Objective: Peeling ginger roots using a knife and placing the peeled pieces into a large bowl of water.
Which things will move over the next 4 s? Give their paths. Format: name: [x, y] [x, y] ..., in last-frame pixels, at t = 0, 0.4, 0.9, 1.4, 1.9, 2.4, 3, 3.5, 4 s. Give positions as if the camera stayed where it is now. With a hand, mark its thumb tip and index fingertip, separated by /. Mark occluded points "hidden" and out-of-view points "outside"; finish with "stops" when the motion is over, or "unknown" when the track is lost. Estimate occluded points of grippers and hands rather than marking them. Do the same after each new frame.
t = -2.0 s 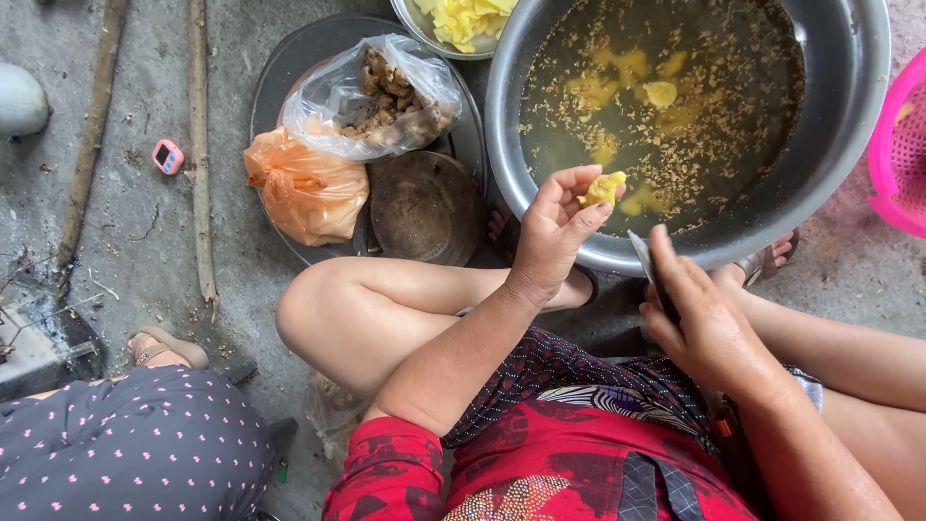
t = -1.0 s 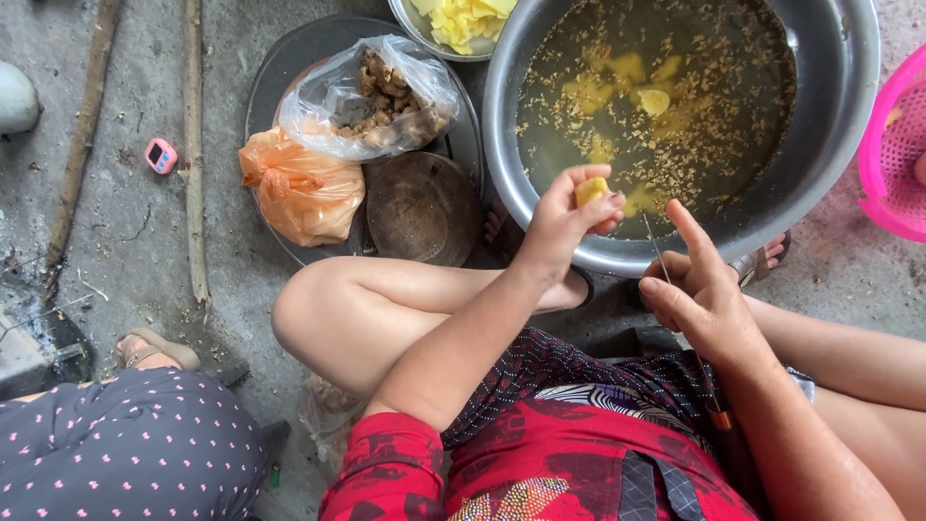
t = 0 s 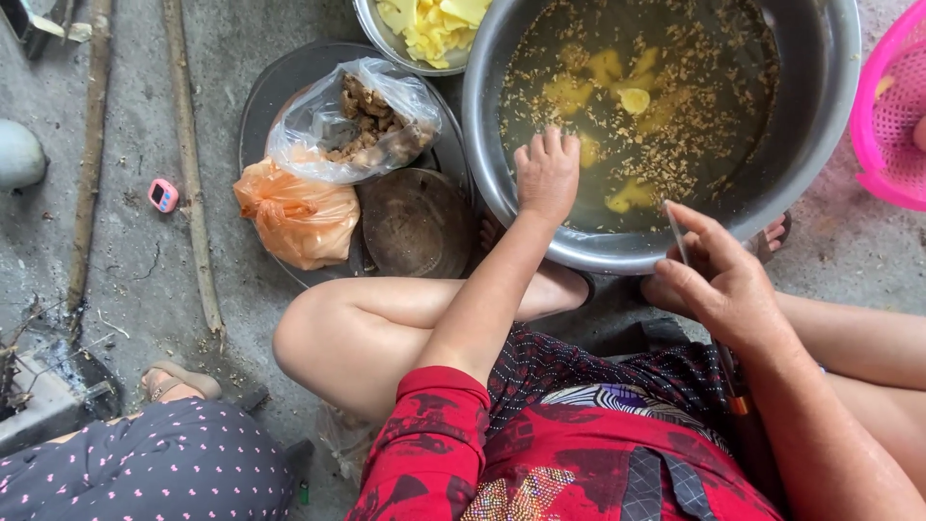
long knife with dark handle: [716, 336] [730, 328] [723, 332] [720, 332] [680, 345] [684, 344] [683, 348] [682, 355] [680, 359]
knobby peeled ginger piece: [631, 195] [617, 186] [600, 175] [584, 164] [598, 206] [595, 218] [590, 218] [589, 221] [593, 234]
left hand: [565, 153]/[565, 148] [640, 205]/[640, 200] [581, 190]/[573, 187] [578, 165]/[581, 153] [594, 216]/[597, 181] [603, 228]/[605, 196] [604, 230]/[605, 207] [601, 238]/[606, 210] [599, 252]/[614, 224]
right hand: [665, 272]/[672, 209] [686, 263]/[697, 195] [681, 269]/[690, 202] [678, 268]/[690, 198] [628, 274]/[646, 192] [629, 280]/[631, 200] [618, 291]/[623, 209] [614, 297]/[620, 213] [616, 296]/[626, 229]

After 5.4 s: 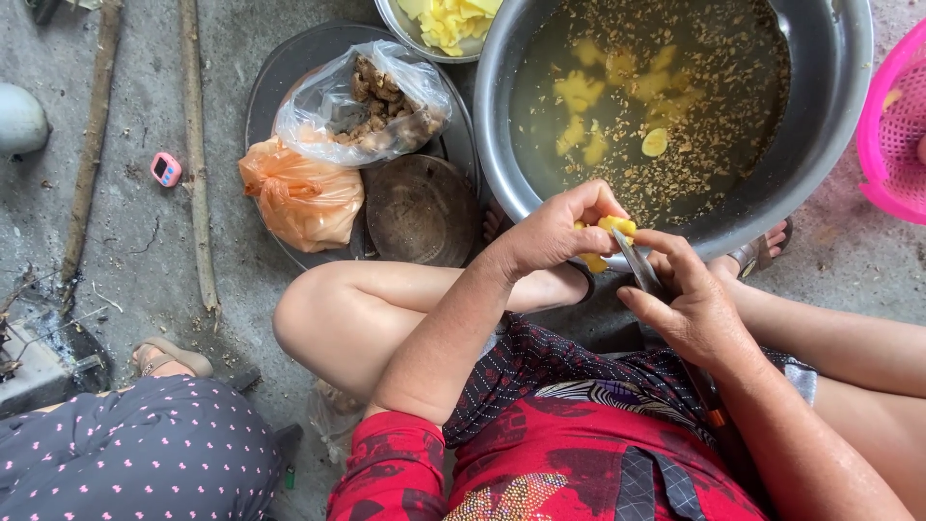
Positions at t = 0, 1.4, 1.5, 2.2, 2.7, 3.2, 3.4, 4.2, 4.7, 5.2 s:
long knife with dark handle: [690, 362] [691, 358] [693, 360] [704, 351] [696, 355] [688, 352] [689, 350] [705, 344] [694, 349] [689, 354]
knobby peeled ginger piece: [608, 236] [615, 234] [610, 226] [592, 193] [601, 192] [619, 207] [612, 208] [617, 211] [619, 213] [623, 198]
left hand: [614, 246]/[624, 216] [621, 265]/[630, 223] [617, 258]/[628, 219] [583, 190]/[612, 168] [594, 209]/[610, 162] [615, 236]/[620, 187] [607, 232]/[621, 196] [610, 236]/[626, 194] [614, 231]/[628, 191] [599, 224]/[620, 177]
right hand: [620, 300]/[632, 235] [628, 292]/[647, 212] [627, 294]/[649, 212] [656, 278]/[668, 206] [642, 284]/[675, 192] [631, 280]/[662, 188] [642, 276]/[649, 193] [664, 265]/[660, 192] [640, 276]/[662, 193] [634, 277]/[669, 188]

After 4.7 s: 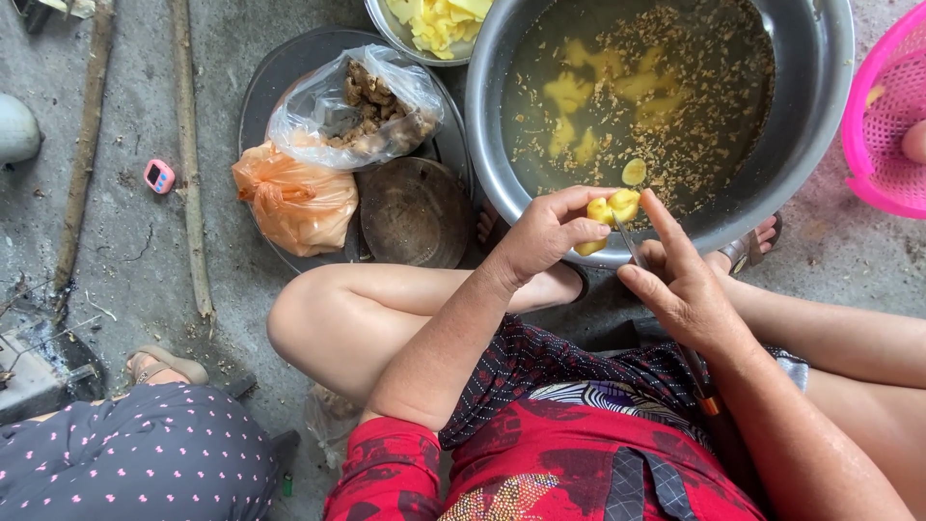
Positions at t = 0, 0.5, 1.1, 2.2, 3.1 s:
long knife with dark handle: [686, 347] [681, 351] [687, 349] [680, 351] [659, 377]
knobby peeled ginger piece: [609, 214] [614, 199] [620, 200] [608, 199] [586, 197]
left hand: [605, 232]/[618, 192] [591, 224]/[610, 178] [582, 224]/[622, 181] [576, 181]/[598, 180] [560, 158]/[592, 171]
right hand: [631, 276]/[651, 194] [626, 277]/[657, 189] [641, 270]/[653, 194] [638, 271]/[630, 210] [596, 297]/[601, 225]

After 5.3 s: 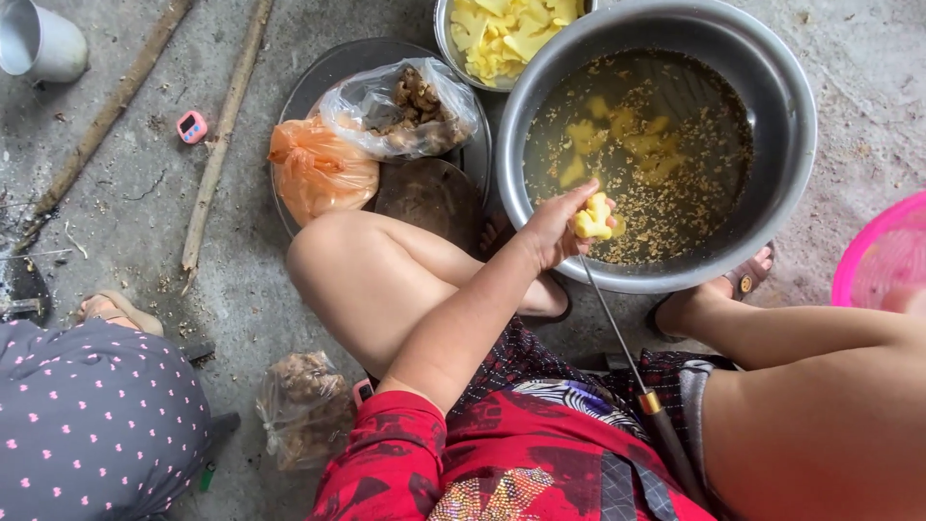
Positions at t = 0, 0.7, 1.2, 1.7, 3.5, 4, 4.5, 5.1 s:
long knife with dark handle: [634, 368] [641, 356] [638, 345] [655, 330] [652, 370] [661, 371] [669, 370] [635, 367]
knobby peeled ginger piece: [596, 219] [600, 209] [592, 201] [612, 195] [614, 225] [622, 227] [631, 224] [634, 255]
pink plastic colander: hidden hidden outside outside [886, 41] stops
translucent plastic cup: hidden hidden outside outside [901, 51] stops
left hand: [591, 176]/[608, 203] [597, 168]/[612, 194] [591, 165]/[607, 184] [611, 159]/[628, 181] [622, 186]/[626, 215] [630, 188]/[632, 214] [642, 181]/[645, 211] [635, 212]/[642, 237]

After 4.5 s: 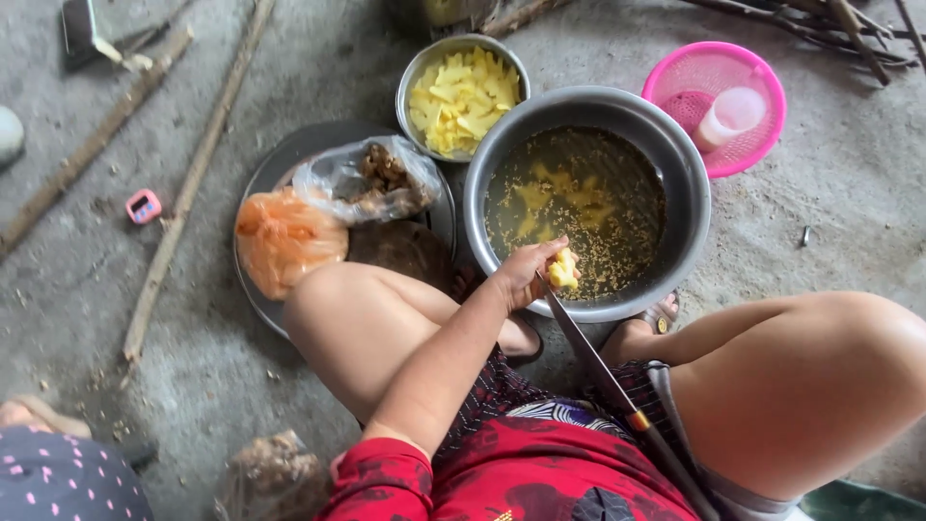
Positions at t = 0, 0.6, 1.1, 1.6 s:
long knife with dark handle: [615, 391] [587, 392] [576, 393] [578, 382]
knobby peeled ginger piece: [561, 268] [568, 295] [534, 284] [500, 251]
left hand: [564, 231]/[571, 256] [563, 258]/[572, 278] [518, 248]/[531, 269] [506, 258]/[498, 233]
right hand: [860, 154]/[860, 62] [560, 357]/[571, 328] [546, 378]/[546, 339] [550, 390]/[541, 346]

